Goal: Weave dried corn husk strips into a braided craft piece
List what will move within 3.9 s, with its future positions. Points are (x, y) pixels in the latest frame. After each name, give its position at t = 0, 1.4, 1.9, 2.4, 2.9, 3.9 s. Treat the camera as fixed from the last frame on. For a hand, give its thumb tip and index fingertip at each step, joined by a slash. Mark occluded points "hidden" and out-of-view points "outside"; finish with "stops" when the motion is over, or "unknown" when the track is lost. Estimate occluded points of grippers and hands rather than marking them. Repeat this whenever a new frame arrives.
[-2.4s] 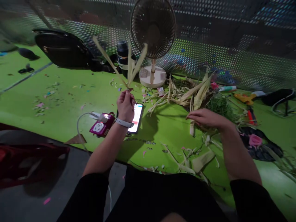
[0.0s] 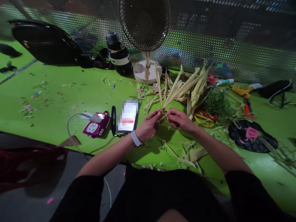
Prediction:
bundle of dried corn husk strips: (166, 97) (167, 115) (169, 115) (165, 117) (167, 123) (166, 120)
thin corn husk tying strip: (164, 112) (168, 117) hidden hidden hidden (167, 130)
left hand: (163, 112)/(162, 111) (172, 125)/(169, 125) (171, 128)/(172, 128) (170, 123)/(167, 124) (171, 133)/(169, 135) (167, 133)/(168, 132)
right hand: (166, 115)/(169, 120) (167, 111)/(169, 112) (172, 104)/(170, 104) (173, 118)/(170, 115) (166, 112)/(166, 111) (171, 130)/(166, 129)

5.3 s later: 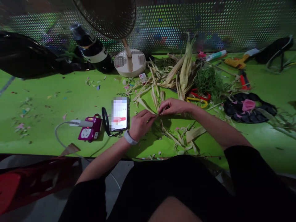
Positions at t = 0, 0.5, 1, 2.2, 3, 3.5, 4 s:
left hand: (155, 117)/(156, 117) (151, 119)/(148, 122) (155, 108)/(153, 111) (160, 115)/(158, 117) (161, 124)/(156, 118) (156, 117)/(155, 112) (158, 115)/(154, 112)
right hand: (161, 116)/(159, 116) (169, 116)/(170, 117) (166, 106)/(168, 107) (163, 112)/(164, 114) (160, 114)/(160, 116) (161, 116)/(160, 117) (159, 120)/(159, 122)

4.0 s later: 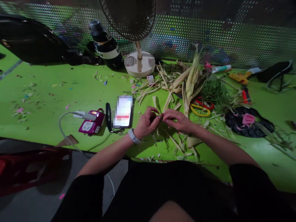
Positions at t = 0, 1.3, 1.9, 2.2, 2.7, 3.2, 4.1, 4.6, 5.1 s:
bundle of dried corn husk strips: (163, 109) (163, 110) (164, 111) (163, 110) (154, 104) (163, 113) (161, 112) (160, 110) (167, 114)
thin corn husk tying strip: (160, 115) (162, 118) (162, 118) (163, 116) (161, 111) (166, 113) (164, 118) (165, 116) (170, 119)
left hand: (163, 117)/(159, 114) (165, 117)/(162, 124) (166, 123)/(164, 123) (163, 119)/(160, 120) (148, 105)/(146, 107) (158, 112)/(155, 112) (157, 111)/(153, 113) (153, 115)/(153, 102) (162, 117)/(163, 115)
right hand: (164, 122)/(163, 124) (164, 124)/(162, 124) (165, 119)/(163, 118) (165, 116)/(163, 115) (167, 118)/(170, 119) (174, 107)/(174, 110) (172, 111)/(174, 112) (175, 108)/(177, 110) (177, 108)/(179, 111)

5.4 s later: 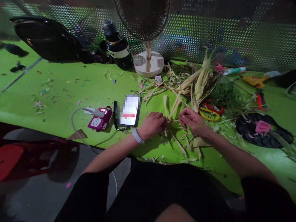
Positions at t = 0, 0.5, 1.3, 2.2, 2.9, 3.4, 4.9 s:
bundle of dried corn husk strips: (170, 113) (170, 110) (172, 113) (151, 96) (156, 98) (158, 92) (173, 96)
scissors with red and yellow handles: (210, 112) (210, 112) (210, 112) (210, 112) (210, 112) (206, 109) (249, 117)
left hand: (170, 122)/(164, 123) (168, 123)/(160, 129) (173, 130)/(174, 127) (160, 108)/(158, 104) (166, 111)/(167, 107) (163, 104)/(166, 105) (182, 101)/(180, 101)
right hand: (180, 116)/(182, 119) (174, 121)/(175, 122) (181, 120)/(180, 123) (199, 94)/(204, 97) (195, 112)/(191, 111) (209, 114)/(208, 109) (239, 123)/(241, 116)

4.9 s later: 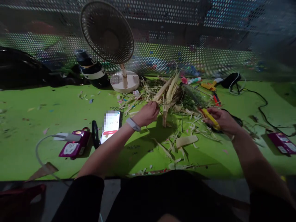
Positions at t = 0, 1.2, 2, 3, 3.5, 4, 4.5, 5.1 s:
bundle of dried corn husk strips: (150, 107) (146, 125) (141, 129) (141, 129) (134, 123) (129, 99) (145, 99) (141, 102)
scissors with red and yellow handles: (206, 113) (176, 118) (178, 119) (178, 119) (184, 113) (182, 115) stops
left hand: (158, 110)/(157, 110) (153, 112)/(155, 117) (155, 117)/(154, 123) (157, 120)/(154, 127) (145, 125)/(152, 125) (145, 114)/(152, 112) (153, 120)/(158, 117) (139, 110)/(136, 95)
right hand: (203, 119)/(204, 114) (176, 124)/(179, 115) (179, 125)/(182, 117) (178, 124)/(182, 119) (186, 117)/(190, 115) (172, 124)/(167, 125) (157, 125)/(155, 123) (148, 121)/(149, 123)

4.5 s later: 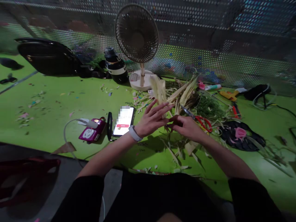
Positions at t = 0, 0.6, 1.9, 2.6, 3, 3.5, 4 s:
bundle of dried corn husk strips: (161, 99) (156, 101) (163, 103) (160, 102) (158, 100) (158, 101) (162, 107)
left hand: (165, 120)/(171, 119) (154, 109)/(154, 94) (162, 114)/(164, 118) (160, 112)/(161, 118) (159, 111)/(159, 117) (160, 113)/(159, 119) (164, 117)/(164, 120)
right hand: (170, 126)/(167, 124) (161, 120)/(161, 123) (170, 110)/(170, 112) (175, 107)/(176, 108) (204, 90)/(202, 95) (166, 116)/(165, 116) (166, 124)/(167, 125)

